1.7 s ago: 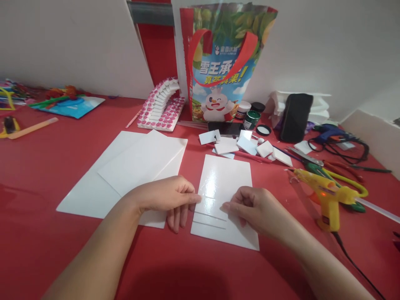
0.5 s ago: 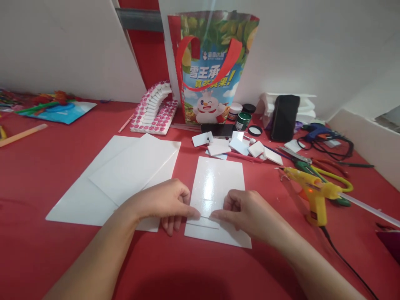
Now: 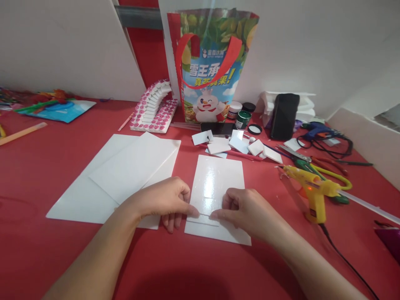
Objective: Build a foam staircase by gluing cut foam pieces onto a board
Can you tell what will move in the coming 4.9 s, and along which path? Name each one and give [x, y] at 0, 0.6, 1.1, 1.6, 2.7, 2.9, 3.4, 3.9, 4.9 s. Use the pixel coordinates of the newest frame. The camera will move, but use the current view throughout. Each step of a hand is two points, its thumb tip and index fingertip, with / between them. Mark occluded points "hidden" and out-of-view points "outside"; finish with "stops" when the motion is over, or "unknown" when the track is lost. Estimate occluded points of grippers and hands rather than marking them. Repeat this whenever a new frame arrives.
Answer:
white foam piece with blue-striped back: [219, 148] [219, 148] [219, 148] [219, 148] [219, 148] [219, 148] [219, 148] [224, 148] [209, 156]
left hand: [203, 218]/[184, 212] [205, 218]/[183, 213] [208, 207]/[183, 211] [207, 211]/[182, 212] [205, 211]/[184, 211] [206, 209]/[184, 211] [208, 160]/[200, 152] [215, 152]/[218, 147] [207, 157]/[216, 148]
right hand: [211, 214]/[231, 214] [210, 213]/[231, 214] [211, 209]/[230, 213] [211, 210]/[231, 213] [209, 211]/[230, 215] [209, 210]/[231, 214] [224, 190]/[246, 209] [229, 186]/[249, 203] [237, 180]/[253, 198]

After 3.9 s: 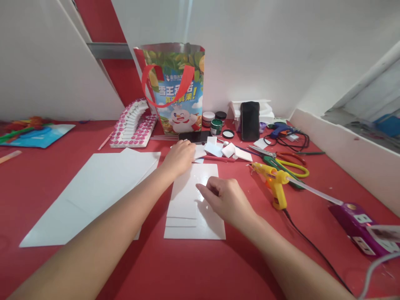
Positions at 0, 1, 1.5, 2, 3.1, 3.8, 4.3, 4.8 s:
white foam piece with blue-striped back: [199, 153] [176, 162] [175, 172] [173, 173] [177, 172] stops
yellow hot glue gun: [274, 177] [274, 177] [274, 177] [270, 174] [219, 171] [220, 171] [220, 171] [217, 173]
left hand: [191, 157]/[194, 153] [173, 163]/[181, 154] [170, 174]/[179, 161] [168, 175]/[176, 165] [173, 173]/[182, 166] [175, 176]/[185, 168] [173, 175]/[184, 166] [173, 175]/[182, 166]
right hand: [200, 186]/[216, 198] [206, 180]/[219, 193] [270, 207]/[293, 224] [258, 183]/[273, 196] [204, 179]/[209, 194] [204, 179]/[210, 195] [202, 180]/[211, 197] [200, 183]/[210, 199]

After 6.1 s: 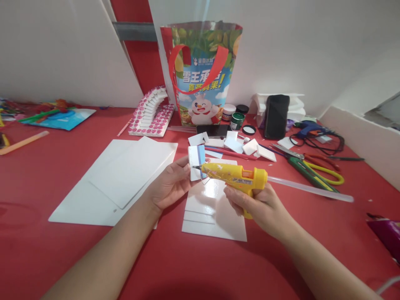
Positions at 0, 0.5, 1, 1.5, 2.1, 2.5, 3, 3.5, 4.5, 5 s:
white foam piece with blue-striped back: [198, 163] [195, 161] [191, 158] [189, 155] [202, 167] [203, 168] [204, 170] [204, 169] [202, 167] [200, 165]
yellow hot glue gun: [238, 178] [235, 180] [234, 181] [232, 181] [253, 169] [251, 170] [251, 170] [251, 170] [247, 172] [245, 173]
left hand: [194, 166]/[200, 155] [193, 163]/[200, 154] [189, 160]/[196, 152] [187, 156]/[192, 147] [198, 170]/[207, 162] [200, 172]/[208, 163] [199, 172]/[207, 161] [199, 172]/[207, 161] [198, 170]/[206, 160] [196, 169]/[203, 160]
right hand: [226, 187]/[238, 205] [225, 190]/[233, 206] [223, 191]/[234, 209] [222, 192]/[235, 209] [238, 178]/[234, 189] [236, 181]/[239, 196] [235, 180]/[241, 198] [234, 180]/[243, 199] [233, 182]/[243, 201] [231, 183]/[242, 202]

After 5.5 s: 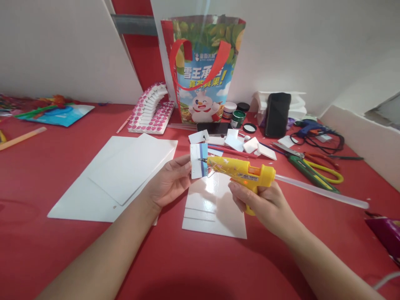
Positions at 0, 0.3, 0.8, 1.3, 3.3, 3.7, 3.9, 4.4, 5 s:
white foam piece with blue-striped back: [199, 160] [197, 159] [195, 156] [191, 153] [194, 157] [199, 161] [209, 166] [213, 177] [214, 184]
yellow hot glue gun: [244, 172] [242, 173] [240, 174] [237, 177] hidden [298, 176] stops
left hand: [195, 164]/[201, 154] [194, 162]/[198, 152] [191, 160]/[197, 150] [189, 157]/[193, 148] [187, 157]/[197, 151] [191, 162]/[198, 156] [202, 173]/[208, 163] [206, 184]/[216, 171] [204, 180]/[217, 162]

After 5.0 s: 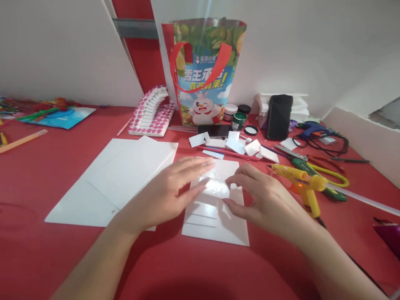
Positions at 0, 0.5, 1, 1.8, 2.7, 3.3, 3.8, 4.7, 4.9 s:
white foam piece with blue-striped back: [214, 188] [205, 198] [203, 198] stops
left hand: [204, 185]/[217, 166] [189, 180]/[179, 196] [191, 185]/[171, 197] [193, 191]/[173, 201] [193, 189]/[174, 201] [192, 189]/[173, 200] [194, 190]/[174, 201] [194, 198]/[179, 207] [192, 196]/[178, 208]
right hand: [228, 197]/[227, 187] [217, 208]/[221, 197] [215, 208]/[218, 198] [215, 208]/[217, 198] [215, 208]/[217, 197] [215, 208]/[219, 199] [214, 208]/[219, 200] [212, 200]/[229, 210] [210, 202]/[227, 212]

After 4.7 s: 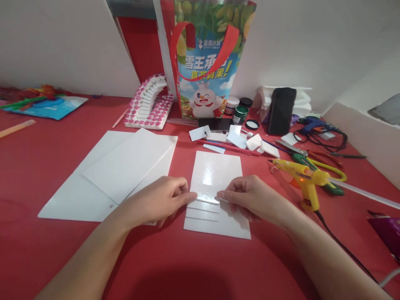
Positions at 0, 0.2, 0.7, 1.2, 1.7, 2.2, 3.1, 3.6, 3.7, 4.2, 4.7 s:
left hand: [197, 193]/[181, 201] [195, 191]/[180, 202] [193, 190]/[177, 202] [194, 189]/[178, 203] [194, 188]/[177, 203] [197, 194]/[181, 202] [195, 188]/[179, 204] [198, 193]/[181, 202] [198, 193]/[181, 203] [201, 188]/[186, 192] [203, 193]/[186, 193]

